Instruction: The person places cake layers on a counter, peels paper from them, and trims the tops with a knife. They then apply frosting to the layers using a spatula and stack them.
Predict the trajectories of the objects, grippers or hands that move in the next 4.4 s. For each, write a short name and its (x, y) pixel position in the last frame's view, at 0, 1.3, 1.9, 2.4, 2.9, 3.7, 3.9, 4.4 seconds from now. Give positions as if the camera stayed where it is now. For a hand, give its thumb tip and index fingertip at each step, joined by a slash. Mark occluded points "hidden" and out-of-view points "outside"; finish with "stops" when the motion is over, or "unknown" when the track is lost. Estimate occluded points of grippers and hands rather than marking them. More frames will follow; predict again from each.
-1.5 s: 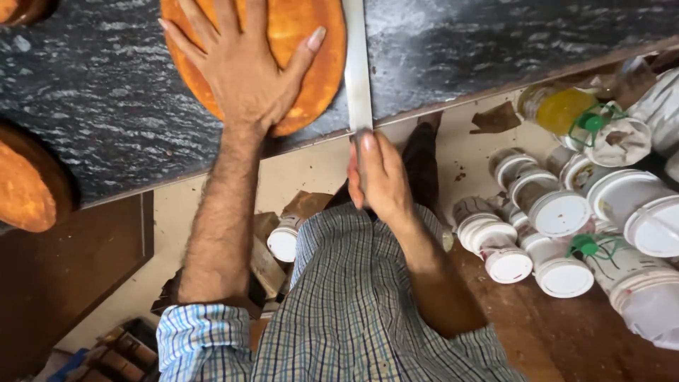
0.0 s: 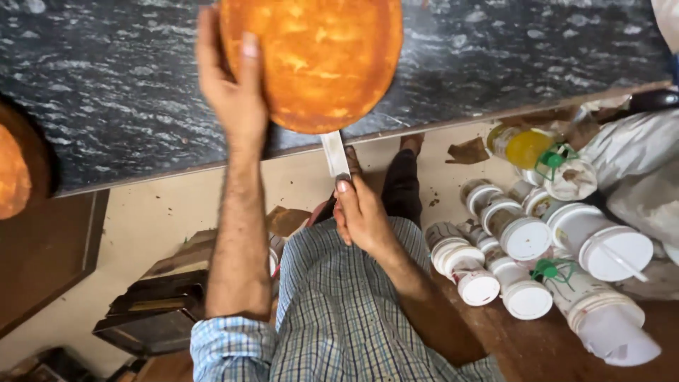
long wooden-handled knife: (333, 149) (494, 152) outside stops
blue-handled icing spatula: hidden outside outside outside (358, 79) (332, 63) (331, 142) (414, 114)
round golden cake top layer with pale streaks: (311, 48) (311, 42) (312, 42) (314, 49) (142, 108) (156, 97) (155, 103) (146, 103)
left hand: (252, 35)/(212, 5) (352, 30)/outside (337, 25)/outside (291, 57)/(256, 42) (131, 134)/(116, 124) (141, 119)/(126, 114) (141, 122)/(126, 116) (132, 127)/(120, 120)
right hand: (340, 175)/(334, 156) (524, 234)/(518, 234) outside outside/(678, 84) (394, 131)/(382, 97) (360, 111)/(350, 79) (372, 170)/(360, 142) (439, 167)/(433, 140)

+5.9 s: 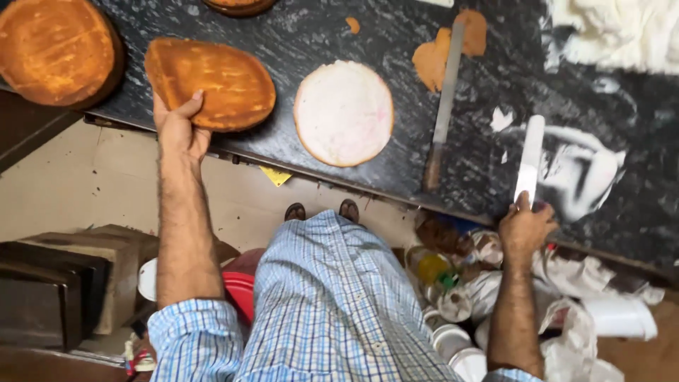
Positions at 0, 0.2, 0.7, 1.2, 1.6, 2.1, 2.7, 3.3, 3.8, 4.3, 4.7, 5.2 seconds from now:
blue-handled icing spatula: (526, 183) (546, 177) stops
round golden cake top layer with pale streaks: (210, 85) (253, 92) (366, 110) (353, 107) (355, 110) (348, 110) (353, 104) (320, 93) (307, 86) (325, 100) (246, 90) (113, 34)
round golden-brown cake top layer: (55, 48) (55, 48) (55, 48) (55, 48) (55, 48) (55, 48) (55, 48) (55, 48) (55, 48) (55, 48) (74, 39) outside
left hand: (200, 97)/(169, 66) (240, 119)/(221, 82) (323, 123)/(308, 100) (251, 95)/(243, 86) (256, 88)/(247, 82) (268, 84)/(261, 75) (377, 128)/(351, 94) (286, 100)/(247, 91) (283, 99)/(256, 90) (100, 110)/(64, 107) (19, 43)/(6, 40) outside
right hand: (514, 202)/(524, 187) (474, 154)/(482, 137) (394, 110)/(412, 95) (331, 112)/(354, 83) (377, 91)/(378, 70) (353, 100)/(351, 76) (426, 127)/(435, 108) (357, 97)/(382, 73) (278, 100)/(281, 70) (369, 94)/(376, 96) (296, 103)/(321, 91) (199, 88)/(222, 66)

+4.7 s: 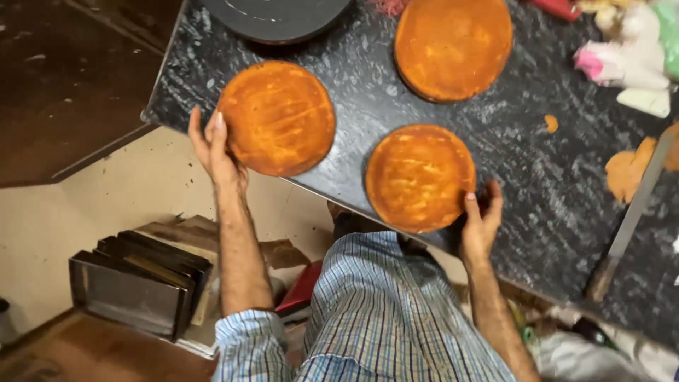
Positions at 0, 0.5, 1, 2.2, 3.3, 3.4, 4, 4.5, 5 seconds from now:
long wooden-handled knife: (633, 215) (633, 215) (623, 209) (552, 238) (504, 251) (508, 243) (620, 263) (550, 259) (516, 269)
round golden cake top layer with pale streaks: (420, 177) (307, 120) stops
round golden-brown cake top layer: (276, 118) (218, 119) (540, 196) (537, 201) (525, 191) (530, 195) (551, 228) (521, 216) (518, 219)
thin piece of cake crust: hidden hidden hidden hidden (526, 194) (529, 198) (638, 217) stops
left hand: (230, 119)/(210, 108) (223, 163)/(183, 130) (508, 254)/(516, 206) (554, 210)/(567, 180) (503, 178)/(499, 155) (512, 178)/(505, 153) (542, 286)/(584, 248) (544, 228)/(545, 189) (545, 231)/(546, 194)
right hand: (466, 194)/(488, 181) (386, 178)/(401, 151) (591, 264)/(622, 259) (539, 289)/(527, 286) (503, 301)/(492, 296) (509, 303)/(497, 294) (573, 316)/(576, 301) (535, 293)/(518, 287) (505, 295)/(492, 298)

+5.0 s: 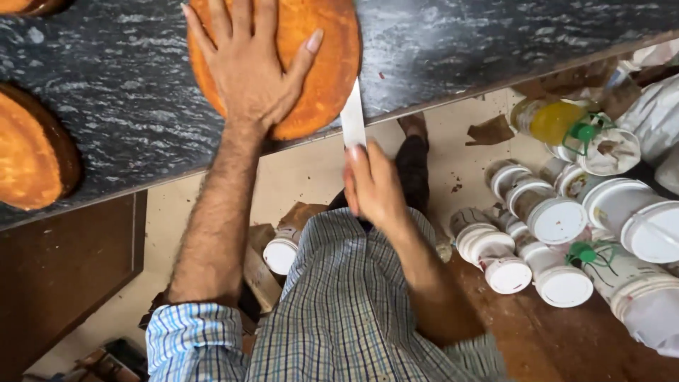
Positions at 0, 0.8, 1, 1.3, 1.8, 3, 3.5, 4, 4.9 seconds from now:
long wooden-handled knife: (352, 111) (321, 143) (310, 139) (299, 146) (294, 158) outside stops
round golden-brown cake top layer: (274, 51) (277, 47) (275, 50) (271, 48) (275, 48) (270, 43) (275, 24) (284, 39) (275, 43)
left hand: (314, 34)/outside (315, 32)/outside (316, 34)/outside (314, 35)/outside (322, 24)/outside (314, 18)/outside outside outside outside
right hand: (355, 157)/(347, 171) (324, 154)/(329, 143) (311, 159)/(320, 159) (303, 166)/(310, 166) (297, 176)/(302, 177) outside outside outside outside

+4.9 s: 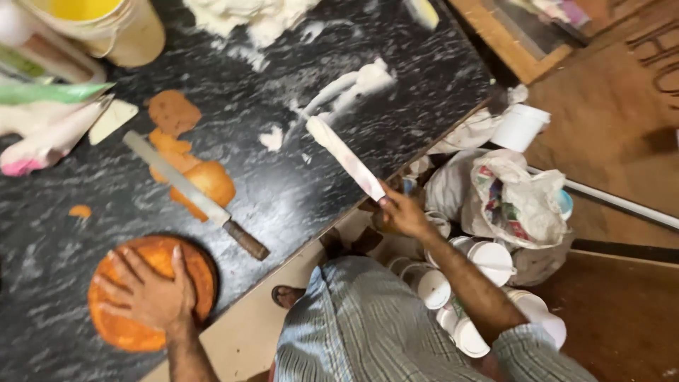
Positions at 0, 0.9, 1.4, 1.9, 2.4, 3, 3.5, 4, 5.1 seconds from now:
blue-handled icing spatula: (364, 178) (331, 202) (366, 169) (395, 166) (402, 170) (219, 270) (211, 250) (204, 316) (231, 313)
round golden-brown cake top layer: (151, 293) (157, 286) (154, 292) (149, 294) (145, 296) outside outside outside outside
left hand: (178, 248)/(124, 246) (180, 246)/(125, 245) (179, 247)/(125, 246) (160, 268)/(111, 268) (131, 321)/(76, 344) outside outside outside outside
right hand: (387, 195)/(387, 185) (353, 216)/(347, 201) (378, 205)/(369, 177) (415, 174)/(408, 165) (420, 192)/(421, 174) (246, 305)/(230, 286) (236, 288)/(215, 273) (236, 339)/(215, 326) (265, 346)/(248, 329)

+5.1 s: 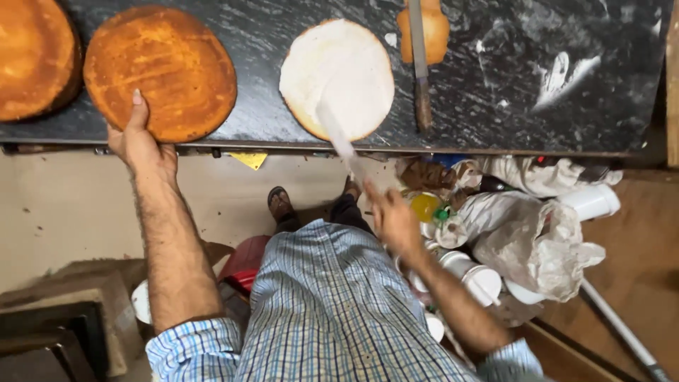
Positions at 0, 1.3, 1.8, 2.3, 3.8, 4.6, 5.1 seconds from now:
long wooden-handled knife: (418, 48) (418, 48) (418, 48) (418, 48) (418, 48) (434, 48) (378, 83)
blue-handled icing spatula: (349, 159) (531, 99) stops
round golden-brown cake top layer: (160, 74) (345, 89) (353, 75) (345, 76) (353, 71) (314, 89) (325, 77)
left hand: (138, 97)/(123, 88) (313, 130)/(286, 87) (309, 108)/(282, 94) (222, 84)/(211, 84) (398, 81)/(380, 35) (304, 39)/(257, 51) (364, 68)/(338, 27)
right hand: (376, 202)/(371, 179) (474, 65)/(449, 53) (388, 64)/(408, 34) (325, 95)/(330, 50) (391, 78)/(391, 39) (431, 119)/(440, 87) (386, 139)/(389, 124)

